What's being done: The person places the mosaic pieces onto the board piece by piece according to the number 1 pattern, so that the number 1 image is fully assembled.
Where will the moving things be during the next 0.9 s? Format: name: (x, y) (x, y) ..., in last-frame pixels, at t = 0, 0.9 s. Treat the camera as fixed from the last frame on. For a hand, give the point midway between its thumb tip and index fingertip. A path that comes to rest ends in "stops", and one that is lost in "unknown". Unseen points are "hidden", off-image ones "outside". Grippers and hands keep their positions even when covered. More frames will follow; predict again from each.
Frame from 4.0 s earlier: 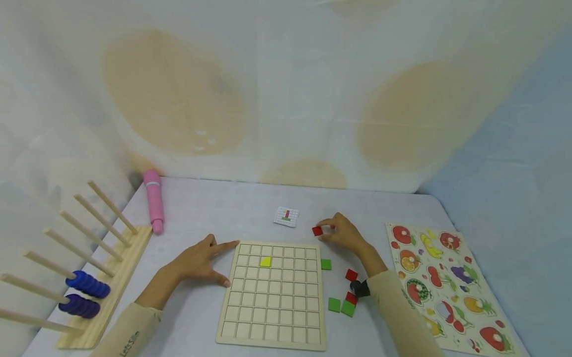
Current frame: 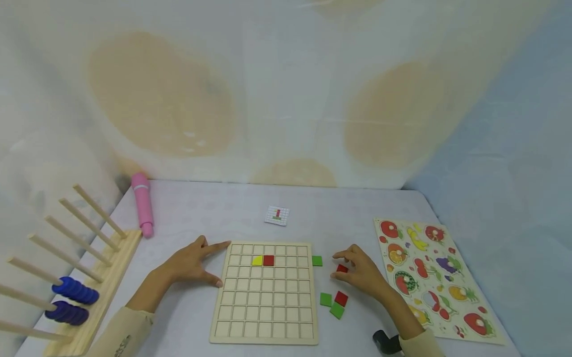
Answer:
right hand: (332, 267) (344, 271)

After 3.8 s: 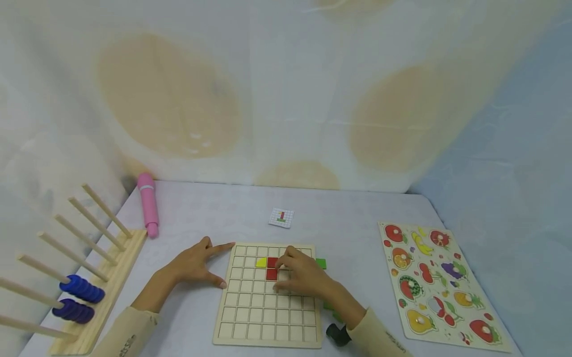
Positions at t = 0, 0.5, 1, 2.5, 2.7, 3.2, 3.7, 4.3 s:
red square mosaic tile: (344, 304) (344, 304) hidden (350, 296) (346, 292) (327, 290) (301, 290) (276, 287)
right hand: (276, 280) (308, 282) (334, 291) (349, 298) (347, 295) (328, 292) (303, 293) (278, 289)

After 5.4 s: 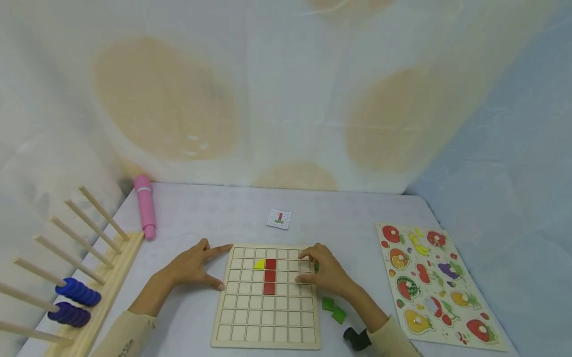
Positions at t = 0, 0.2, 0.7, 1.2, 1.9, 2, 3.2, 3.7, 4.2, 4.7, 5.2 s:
green square mosaic tile: (316, 266) (316, 266) (316, 266) (320, 268) (302, 282) (297, 284) (258, 301) stops
right hand: (297, 269) (306, 267) (318, 265) (321, 270) (302, 284) (297, 286) (259, 303) (256, 303) (272, 297) (303, 297) (328, 300)

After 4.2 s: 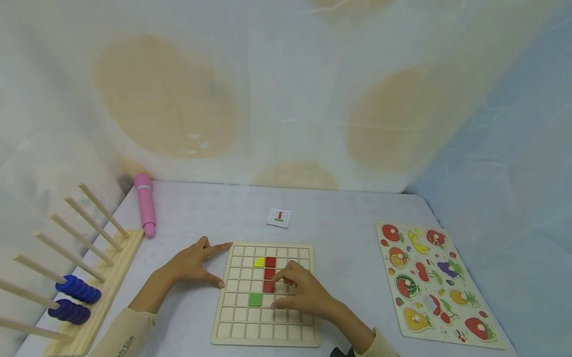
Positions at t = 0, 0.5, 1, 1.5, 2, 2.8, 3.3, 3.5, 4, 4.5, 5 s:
green square mosaic tile: (327, 301) (327, 301) (327, 301) (327, 301) (328, 302) (312, 301) (293, 301) (286, 300) (273, 299) stops
right hand: (272, 295) (302, 295) (327, 298) (326, 302) (327, 305) (312, 302) (295, 303) (286, 302) (273, 301) (269, 301) (274, 305)

